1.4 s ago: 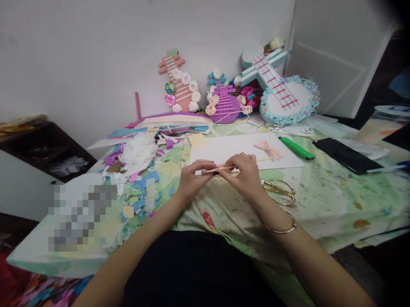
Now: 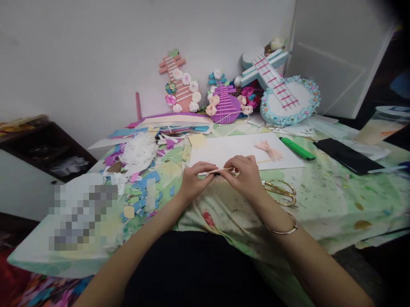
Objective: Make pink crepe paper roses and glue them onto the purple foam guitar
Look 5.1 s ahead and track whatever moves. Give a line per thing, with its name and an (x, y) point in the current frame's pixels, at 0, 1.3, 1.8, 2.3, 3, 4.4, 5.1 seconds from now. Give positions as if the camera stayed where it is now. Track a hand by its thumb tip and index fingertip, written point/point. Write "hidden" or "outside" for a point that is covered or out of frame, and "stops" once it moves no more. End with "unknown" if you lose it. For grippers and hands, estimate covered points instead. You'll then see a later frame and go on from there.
pink crepe paper rose: (217, 177) (215, 182) (216, 181) (218, 180) (217, 177) (218, 168) (218, 166)

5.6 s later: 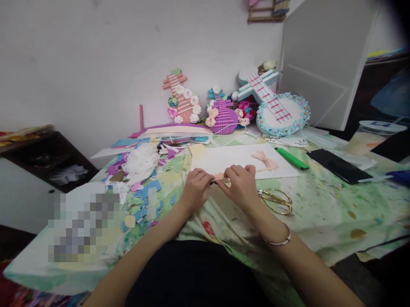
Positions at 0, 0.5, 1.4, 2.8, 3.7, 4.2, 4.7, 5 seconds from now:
thin wooden skewer: (231, 177) (232, 178) (233, 177) (226, 158) (228, 158) (235, 167) (240, 167) (239, 167)
left hand: (210, 182)/(215, 182) (209, 182)/(214, 184) (209, 181)/(212, 182) (216, 181)/(212, 180) (218, 186)/(213, 183) (220, 189)/(215, 186) (216, 184)/(217, 181) (215, 184)/(219, 180)
right hand: (219, 179)/(226, 179) (219, 179)/(226, 180) (218, 179)/(224, 179) (215, 182)/(215, 182) (222, 175)/(224, 175) (226, 171)/(226, 174) (228, 168)/(231, 174) (228, 168)/(231, 174)

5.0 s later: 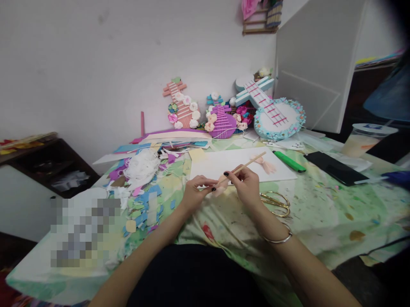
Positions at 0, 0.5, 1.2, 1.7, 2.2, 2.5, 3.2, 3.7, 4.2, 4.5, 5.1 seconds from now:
thin wooden skewer: (237, 171) (236, 172) (233, 172) (233, 172) (234, 175) (229, 175) (232, 175) (228, 165) (223, 160) (222, 161) (246, 145)
pink crepe paper rose: (219, 184) (219, 184) (218, 185) (218, 185) (214, 179) (208, 176) (209, 176) (212, 173) stops
left hand: (214, 187)/(217, 183) (215, 188)/(214, 187) (215, 191)/(213, 190) (214, 191)/(213, 190) (207, 183)/(208, 186) (203, 179)/(204, 183) (203, 180)/(205, 183) (211, 177)/(207, 177) (221, 178)/(216, 164) (222, 175)/(220, 170) (217, 169)/(217, 168)
right hand: (226, 172)/(230, 178) (225, 174)/(227, 179) (224, 176)/(224, 177) (224, 176)/(225, 178) (228, 170)/(230, 171) (236, 165)/(240, 168) (241, 164)/(244, 165) (226, 161)/(228, 163) (222, 154)/(225, 159) (222, 155)/(225, 160) (243, 143)/(238, 145)

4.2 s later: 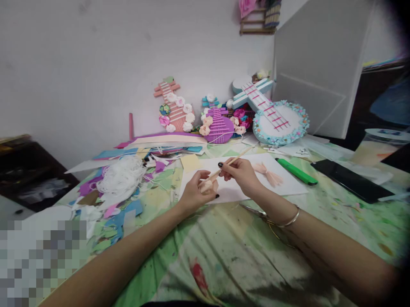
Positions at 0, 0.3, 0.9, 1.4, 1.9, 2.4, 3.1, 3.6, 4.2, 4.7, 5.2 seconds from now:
thin wooden skewer: (219, 171) (219, 173) (248, 153) (227, 173) (225, 176) (225, 177) (220, 184) (225, 174) (225, 179) stops
pink crepe paper rose: (209, 185) (210, 186) (207, 187) (206, 187) (204, 189) (204, 190) (203, 191) (207, 191) (210, 193) (211, 196) (212, 196)
left hand: (217, 194)/(211, 175) (219, 191)/(216, 183) (213, 184)/(212, 181) (209, 180)/(211, 180) (204, 178)/(202, 179) (206, 182)/(201, 181) (208, 182)/(202, 181) (212, 188)/(210, 182) (212, 188)/(209, 183) (215, 194)/(207, 180) (213, 190)/(205, 181)
right hand: (219, 164)/(222, 170) (219, 165)/(223, 171) (244, 152)/(238, 154) (218, 180)/(216, 178) (220, 181)/(216, 184) (221, 182)/(217, 185) (217, 189)/(215, 193) (216, 183)/(215, 180) (215, 186)/(216, 187) (214, 189)/(215, 189) (213, 190)/(213, 186)

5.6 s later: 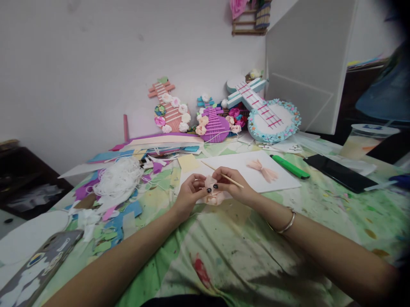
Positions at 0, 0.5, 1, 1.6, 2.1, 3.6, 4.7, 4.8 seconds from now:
right hand: (215, 187)/(215, 181) (213, 189)/(212, 183) (212, 188)/(211, 180) (215, 189)/(211, 177) (221, 181)/(213, 167) (225, 181)/(216, 182) stops

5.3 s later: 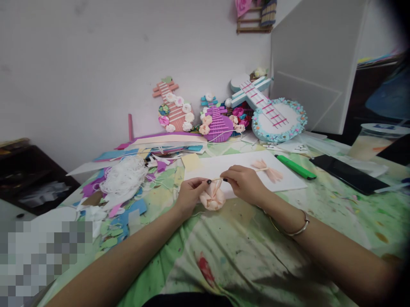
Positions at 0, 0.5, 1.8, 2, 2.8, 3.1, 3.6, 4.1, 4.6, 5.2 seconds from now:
left hand: (212, 182)/(212, 183) (213, 184)/(212, 183) (217, 187)/(216, 185) (216, 186)/(216, 184) (215, 185)/(214, 186) (216, 187)/(214, 186) (213, 191)/(213, 186) (217, 186)/(216, 185) stops
right hand: (229, 177)/(220, 178) (225, 177)/(222, 181) (218, 181)/(227, 184) stops

